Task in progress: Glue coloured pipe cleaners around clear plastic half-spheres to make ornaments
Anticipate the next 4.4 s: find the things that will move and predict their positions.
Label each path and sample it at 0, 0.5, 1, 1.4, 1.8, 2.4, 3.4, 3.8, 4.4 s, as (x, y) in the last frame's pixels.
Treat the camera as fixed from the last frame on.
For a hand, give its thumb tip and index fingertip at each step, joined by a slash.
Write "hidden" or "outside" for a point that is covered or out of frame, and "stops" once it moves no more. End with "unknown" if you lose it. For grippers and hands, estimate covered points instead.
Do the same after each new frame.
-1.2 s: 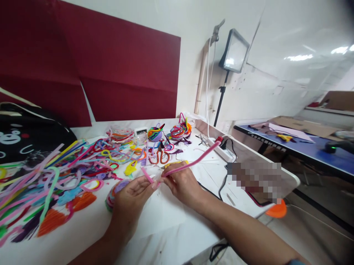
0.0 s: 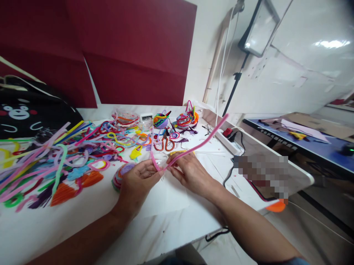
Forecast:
pink pipe cleaner: (188, 152) (190, 153) (190, 154) (188, 156) (185, 155) (182, 153) (176, 145) stops
left hand: (166, 172)/(160, 162) (167, 174)/(160, 161) (165, 173)/(161, 163) (164, 174)/(160, 166) (162, 174)/(159, 165) (164, 174)/(161, 167) (170, 179)/(166, 169) stops
right hand: (168, 168)/(167, 166) (169, 168)/(168, 170) (170, 168)/(168, 171) (170, 169)/(168, 172) (169, 168)/(168, 170) (169, 167)/(168, 168) (173, 169)/(173, 169) (173, 170)/(174, 170) (175, 172)/(166, 152)

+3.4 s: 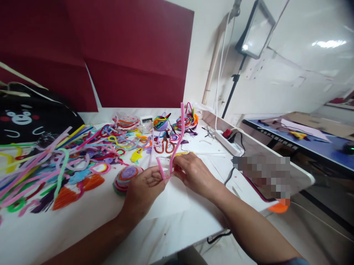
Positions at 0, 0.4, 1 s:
right hand: (173, 171)/(173, 171) (174, 172)/(174, 172) (175, 174)/(166, 155)

